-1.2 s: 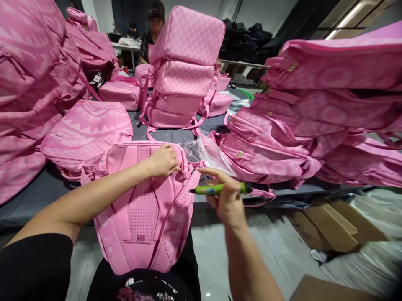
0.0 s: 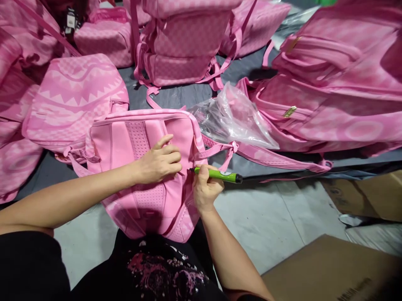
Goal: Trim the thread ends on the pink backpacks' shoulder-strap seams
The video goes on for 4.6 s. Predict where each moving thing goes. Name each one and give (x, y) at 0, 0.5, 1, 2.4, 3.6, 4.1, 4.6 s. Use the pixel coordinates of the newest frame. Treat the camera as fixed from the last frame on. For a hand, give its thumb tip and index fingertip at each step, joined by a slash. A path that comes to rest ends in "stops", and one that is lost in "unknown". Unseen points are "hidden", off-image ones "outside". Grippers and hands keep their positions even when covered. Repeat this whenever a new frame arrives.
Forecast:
pink patterned backpack: (150, 174) (146, 168) (147, 170) (172, 249) (181, 205) (178, 200) (173, 196)
green pen-shaped thread trimmer: (217, 174) (208, 181) (208, 180) (203, 217) (191, 184) (192, 182) (194, 178)
left hand: (179, 167)/(175, 167) (181, 167)/(176, 171) (180, 167)/(177, 170) (163, 199)/(154, 195) (171, 167)/(179, 136) (169, 162)/(181, 134) (183, 163)/(198, 135)
right hand: (200, 168)/(196, 168) (192, 174)/(191, 172) (191, 174)/(190, 172) (180, 203)/(178, 186) (178, 186)/(173, 179) (183, 182)/(177, 177) (185, 180)/(179, 176)

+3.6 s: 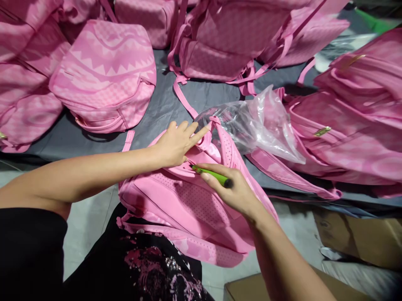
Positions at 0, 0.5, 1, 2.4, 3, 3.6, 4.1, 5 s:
pink patterned backpack: (192, 194) (190, 189) (186, 184) (190, 184) (191, 190) (194, 194) (190, 191) (178, 185)
green pen-shaped thread trimmer: (212, 175) (212, 174) (215, 171) (206, 170) (183, 170) (176, 169) (169, 167) (167, 164)
left hand: (189, 156)/(207, 127) (188, 150)/(209, 126) (203, 155)/(229, 130) (195, 147)/(219, 127) (157, 158)/(184, 125) (155, 152)/(183, 128) (151, 151)/(178, 125) (150, 149)/(176, 127)
right hand: (199, 174)/(193, 167) (203, 172)/(196, 166) (205, 171)/(197, 166) (195, 166)/(192, 164) (172, 166)/(170, 161) (165, 167)/(163, 160) (163, 166)/(160, 160) (161, 164)/(156, 162)

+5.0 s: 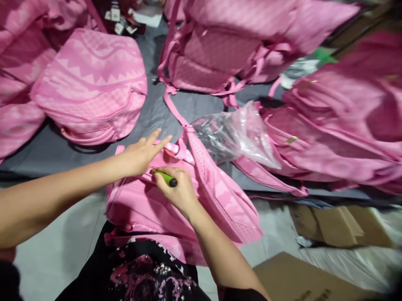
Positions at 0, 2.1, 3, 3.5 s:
pink patterned backpack: (176, 196) (178, 209) (174, 217) (164, 206)
green pen-shaped thread trimmer: (165, 176) (296, 131) (215, 171) (173, 177)
small black tag card: hidden (263, 135) (187, 164) (164, 176)
left hand: (146, 161)/(171, 139) (147, 161)/(168, 140) (158, 178)/(159, 166) (148, 183)/(136, 158)
right hand: (158, 177)/(154, 175) (286, 127)/(277, 134) (200, 166)/(193, 165) (176, 178)/(173, 180)

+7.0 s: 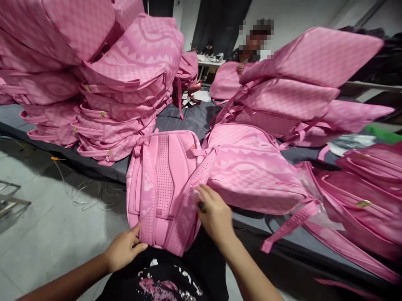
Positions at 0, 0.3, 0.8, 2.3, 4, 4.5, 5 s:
pink patterned backpack: (252, 169) (252, 169) (252, 169) (252, 169) (247, 167) (236, 135) (205, 130)
pink patterned backpack: (165, 191) (168, 192) (171, 197) (161, 185) (150, 199) stops
green pen-shaped thread trimmer: (201, 205) (190, 197) (195, 198) (205, 194) (313, 195) (325, 164) (234, 148)
left hand: (147, 240)/(147, 233) (175, 181)/(176, 180) (187, 175)/(181, 169) (186, 181)/(182, 182) unknown
right hand: (194, 201)/(189, 189) (193, 194)/(188, 193) (192, 196)/(197, 191) (194, 187)/(195, 187) (296, 180)/(297, 189) (298, 152)/(296, 147) (229, 143)/(231, 141)

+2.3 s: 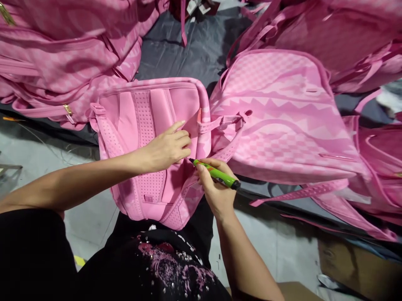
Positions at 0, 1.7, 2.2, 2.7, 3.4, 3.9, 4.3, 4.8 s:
pink patterned backpack: (286, 117) (277, 125) (295, 65) (222, 61) (205, 47) stops
pink patterned backpack: (154, 150) (143, 166) (143, 166) (143, 166) (148, 157) (158, 155) (163, 155) (166, 150)
green pen-shaped thread trimmer: (215, 173) (375, 167) outside (265, 94) (275, 121) (243, 184) (243, 175) (233, 167)
right hand: (199, 164)/(199, 161) (359, 146)/(348, 157) outside (260, 85)/(262, 81) (265, 102)/(246, 93) (226, 174)/(233, 165) (225, 167)/(225, 164) (216, 162)/(215, 162)

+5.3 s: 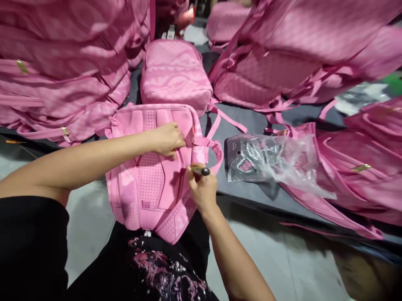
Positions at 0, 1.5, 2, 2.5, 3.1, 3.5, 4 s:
pink patterned backpack: (156, 171) (191, 194) (191, 192) (192, 191) (190, 190) (188, 187) (188, 185)
green pen-shaped thread trimmer: (199, 170) (196, 191) (193, 182) (193, 181) (189, 178) (190, 177) (185, 177)
left hand: (176, 159)/(175, 152) (175, 170)/(193, 143) (175, 162)/(191, 144) (174, 163)/(191, 143) (180, 162)/(192, 142) (177, 159)/(191, 142) (186, 165)/(195, 142)
right hand: (189, 170)/(188, 169) (184, 191)/(184, 176) (182, 184)/(180, 175) (183, 179)/(179, 174) (182, 178)/(181, 174) (181, 178)/(179, 174) (179, 176)/(180, 174)

